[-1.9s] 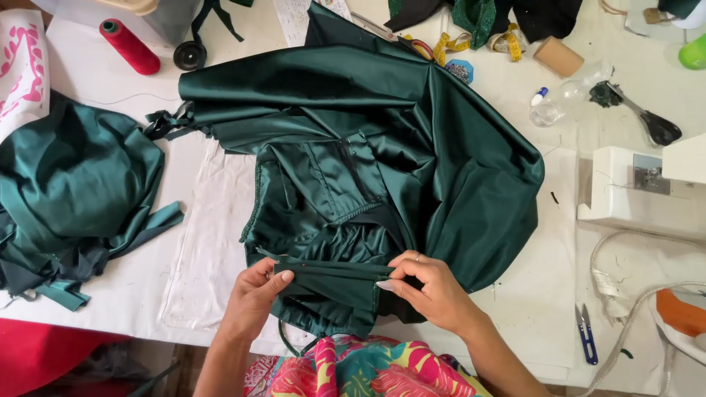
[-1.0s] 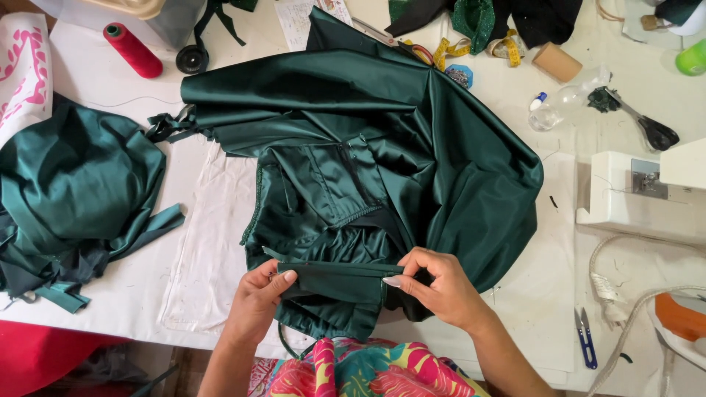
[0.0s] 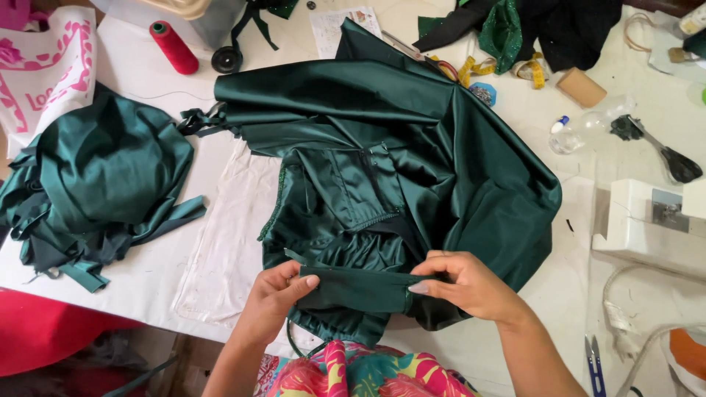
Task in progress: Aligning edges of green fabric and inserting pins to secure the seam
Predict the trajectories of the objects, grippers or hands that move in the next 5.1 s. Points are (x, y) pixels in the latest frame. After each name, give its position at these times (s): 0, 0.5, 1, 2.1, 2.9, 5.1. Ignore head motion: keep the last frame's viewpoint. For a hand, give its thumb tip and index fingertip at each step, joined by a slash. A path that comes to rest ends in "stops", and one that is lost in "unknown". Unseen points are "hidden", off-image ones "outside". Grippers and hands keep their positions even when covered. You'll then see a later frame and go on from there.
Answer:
dark green satin dress: (386, 190) (388, 188) (390, 187) (391, 187) (392, 188) (399, 176)
left hand: (315, 279)/(306, 283) (296, 282)/(279, 288) (341, 297)/(336, 232) (366, 270)/(365, 286) (377, 292)/(368, 294) (364, 302)/(357, 301)
right hand: (413, 288)/(408, 282) (385, 285)/(383, 278) (382, 287)/(379, 272) (389, 285)/(385, 276) (391, 287)/(385, 277) (512, 311)/(514, 310)

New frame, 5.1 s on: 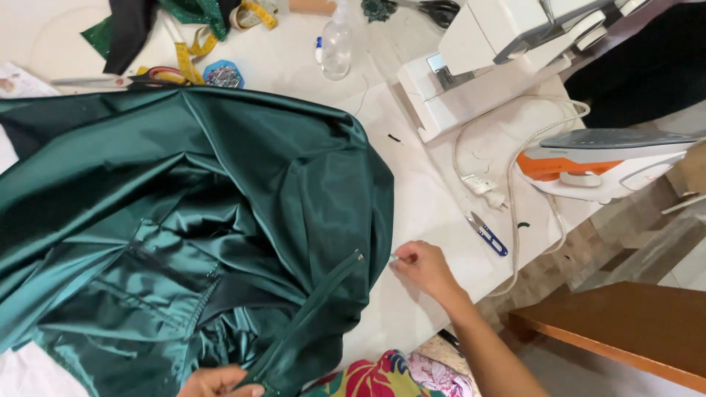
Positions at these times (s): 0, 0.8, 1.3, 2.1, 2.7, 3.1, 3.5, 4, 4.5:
dark green satin dress: (199, 237) (191, 281) (183, 284) (161, 304) (161, 306) (169, 295) (169, 295) (172, 289) (166, 297)
sewing pin: (393, 258) (348, 315) (306, 369) outside outside outside outside outside outside
left hand: (256, 390)/(251, 393) (258, 390)/outside (255, 388)/(254, 380) outside outside outside outside outside/(249, 386) outside
right hand: (396, 262)/(398, 258) (404, 259)/(404, 253) (326, 365)/(326, 352) outside outside outside outside outside outside

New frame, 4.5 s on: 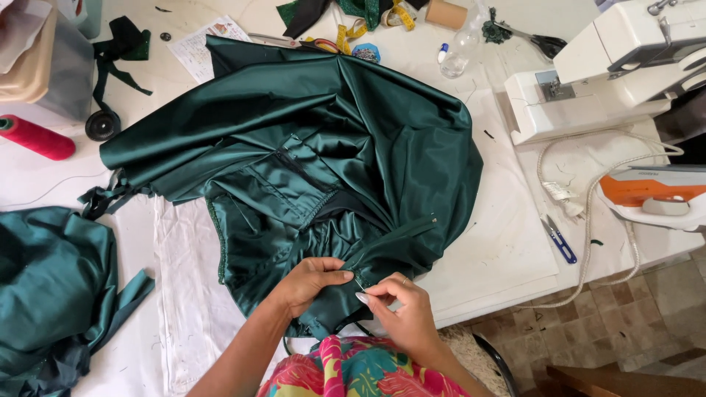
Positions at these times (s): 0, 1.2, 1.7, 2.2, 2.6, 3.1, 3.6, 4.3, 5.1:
left hand: (353, 277)/(347, 273) (347, 274)/(352, 257) (339, 311)/(354, 274) (343, 300)/(308, 296) (362, 257)/(356, 261) (348, 246)/(342, 269) (350, 284)/(353, 263) (353, 244)/(341, 250) (354, 237)/(358, 242)
right hand: (364, 297)/(366, 295) (368, 288)/(366, 287) (414, 257)/(413, 240) (424, 240)/(417, 219) (446, 177)/(445, 156) (472, 226)/(481, 222) (473, 237)/(475, 234) (454, 261)/(451, 247) (378, 277)/(373, 270)

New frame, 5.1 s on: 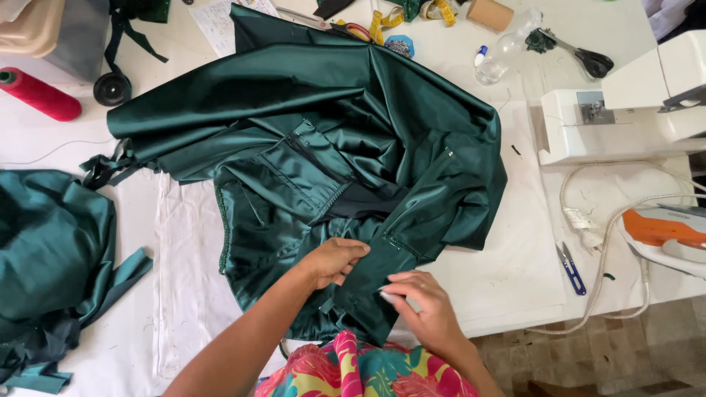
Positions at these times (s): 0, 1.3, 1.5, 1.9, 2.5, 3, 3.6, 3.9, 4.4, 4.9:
sewing pin: (379, 290) hidden hidden hidden hidden hidden hidden hidden (390, 275) (393, 260)
left hand: (367, 247)/(370, 251) (374, 267)/(367, 257) (375, 265)/(369, 263) (372, 251)/(371, 257) (370, 249)/(369, 254) (367, 249)/(368, 256) (367, 249)/(369, 259) (374, 267)/(374, 262) stops
right hand: (390, 296)/(385, 288) (370, 310)/(367, 308) (371, 310)/(366, 308) (372, 312)/(368, 309) (374, 306)/(370, 278) (378, 302)/(374, 260) (377, 302)/(373, 260) (377, 302)/(374, 259) (396, 282)/(393, 271) (401, 268)/(400, 260)

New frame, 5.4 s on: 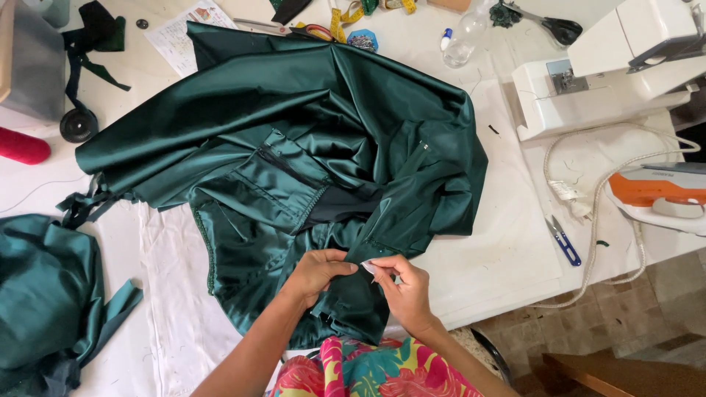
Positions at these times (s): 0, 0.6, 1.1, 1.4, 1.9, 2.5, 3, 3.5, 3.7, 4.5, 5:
right hand: (371, 269)/(371, 262) (370, 270)/(370, 264) (370, 270)/(370, 264) (367, 271)/(367, 265) (363, 274)/(364, 267) (369, 276)/(373, 275) (364, 281)/(369, 281) (366, 279)/(366, 280) (365, 277)/(361, 282) (371, 263)/(374, 284) (388, 257)/(384, 242)

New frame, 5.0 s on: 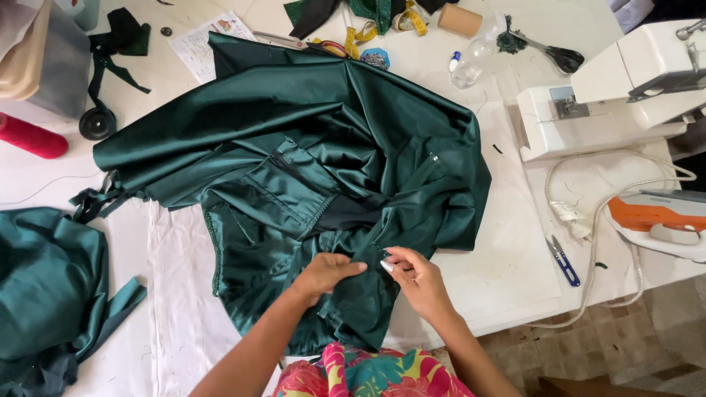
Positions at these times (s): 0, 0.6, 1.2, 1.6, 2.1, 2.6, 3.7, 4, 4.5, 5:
left hand: (363, 263)/(358, 270) (347, 287)/(311, 290) (347, 302)/(345, 282) (347, 315)/(345, 297) (341, 311)/(337, 293) (343, 312)/(334, 299) (340, 294)/(341, 295) (342, 296)/(343, 290) (343, 308)/(340, 291) (324, 291)/(333, 280)
right hand: (392, 265)/(390, 251) (361, 325)/(362, 317) (363, 298)/(352, 278) (364, 289)/(356, 276) (365, 286)/(350, 270) (349, 297)/(348, 291) (350, 292)/(336, 277) (347, 288)/(339, 277) (350, 285)/(342, 272) (353, 276)/(338, 268)

